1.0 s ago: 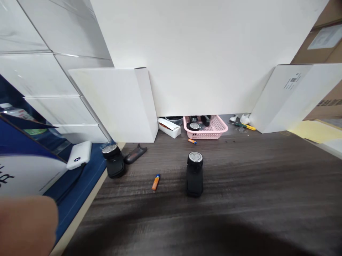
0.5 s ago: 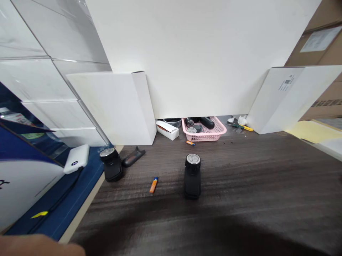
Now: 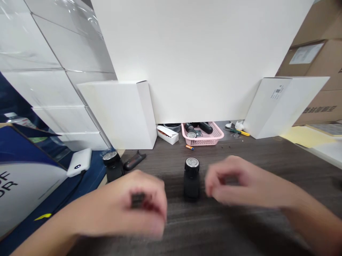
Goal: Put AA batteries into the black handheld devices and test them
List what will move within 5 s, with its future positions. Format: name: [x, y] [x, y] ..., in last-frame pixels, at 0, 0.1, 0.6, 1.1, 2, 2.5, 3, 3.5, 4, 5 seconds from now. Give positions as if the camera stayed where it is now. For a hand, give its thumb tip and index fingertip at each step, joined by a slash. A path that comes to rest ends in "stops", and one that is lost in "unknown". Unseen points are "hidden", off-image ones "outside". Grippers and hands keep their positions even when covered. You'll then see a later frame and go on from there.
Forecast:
black lint remover with silver head: [191, 179] [191, 179] [179, 156] [164, 155] [167, 152] [181, 158] [266, 147] [279, 147] stops
black lint remover with silver head: [191, 133] [191, 133] [191, 133] [191, 133] [191, 133] [191, 133] [191, 133] [192, 133] [190, 130] [165, 156]
orange and blue AA battery: [153, 188] [153, 188] [153, 188] [153, 188] [181, 163] [181, 165] stops
left hand: [162, 213]/[149, 208] [166, 182]/[153, 190] [188, 172]/[183, 155] [165, 150]/[173, 152] [172, 159]/[173, 154] [182, 174]/[181, 158] [183, 176]/[185, 169] [181, 175]/[183, 165] [181, 175]/[182, 164] [168, 154]/[168, 155]
right hand: [213, 193]/[212, 191] [200, 174]/[197, 162] [177, 160]/[184, 149] [161, 200]/[151, 189] [180, 167]/[179, 160] [182, 163]/[182, 153] [256, 150]/[266, 144] [195, 131]/[198, 127] [190, 136]/[197, 134] [177, 169]/[178, 169]

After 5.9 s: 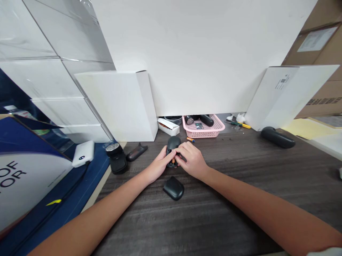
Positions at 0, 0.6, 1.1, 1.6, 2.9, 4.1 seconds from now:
orange and blue AA battery: [191, 139] [193, 142] [176, 154] [175, 154] hidden hidden
black battery cover: [174, 188] [174, 188] [174, 188] [174, 188] [171, 158] [169, 155]
left hand: [175, 151]/[176, 150] [176, 149]/[172, 148] [172, 146]/[172, 147] [179, 158]/[177, 148] [177, 152]/[177, 148] [179, 161]/[176, 148]
right hand: [175, 156]/[174, 156] [192, 142]/[193, 143] [176, 156]/[173, 156] [172, 164]/[178, 151] [175, 154]/[177, 154] [175, 155]/[179, 135]

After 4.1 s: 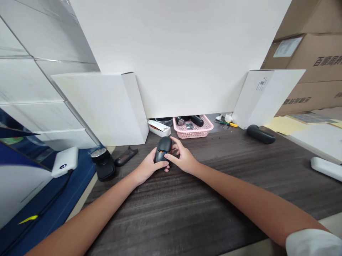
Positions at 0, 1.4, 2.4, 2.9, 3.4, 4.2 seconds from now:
crumpled white tissue: [229, 118] [229, 118] [229, 118] [226, 116] [228, 117] [206, 141]
left hand: [170, 163]/[167, 150] [169, 160]/[165, 156] [168, 157]/[157, 159] [169, 152]/[163, 155] stops
right hand: [166, 157]/[170, 137] [171, 150]/[173, 141] [185, 136]/[185, 140] [221, 118]/[225, 117] [227, 121]/[227, 117] [207, 135]/[197, 141]

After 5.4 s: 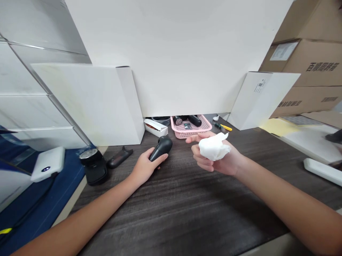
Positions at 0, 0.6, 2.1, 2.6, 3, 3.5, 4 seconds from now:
crumpled white tissue: [214, 147] [212, 154] [219, 119] [219, 119] [221, 118] [225, 117] [225, 117]
left hand: [168, 155]/[163, 157] [168, 155]/[162, 157] [165, 150]/[162, 153] [165, 150]/[163, 154] [166, 151]/[163, 155] [166, 150]/[163, 155] [167, 151]/[166, 149]
right hand: [198, 138]/[188, 141] [206, 133]/[192, 147] unknown

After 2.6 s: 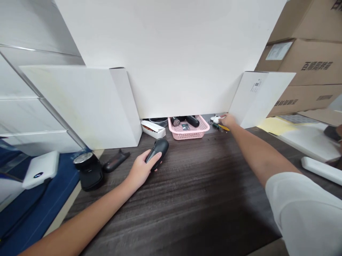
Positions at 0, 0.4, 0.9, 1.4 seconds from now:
crumpled white tissue: [216, 119] [219, 118] [223, 116] [223, 116]

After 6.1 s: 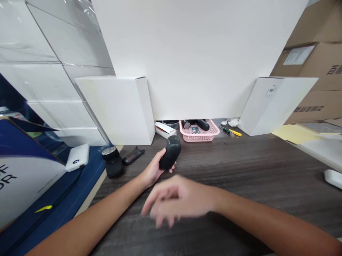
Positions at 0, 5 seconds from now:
black lint remover with silver head: [170, 153] [182, 160]
right hand: [160, 196]/[158, 199] [182, 161]/[187, 154]

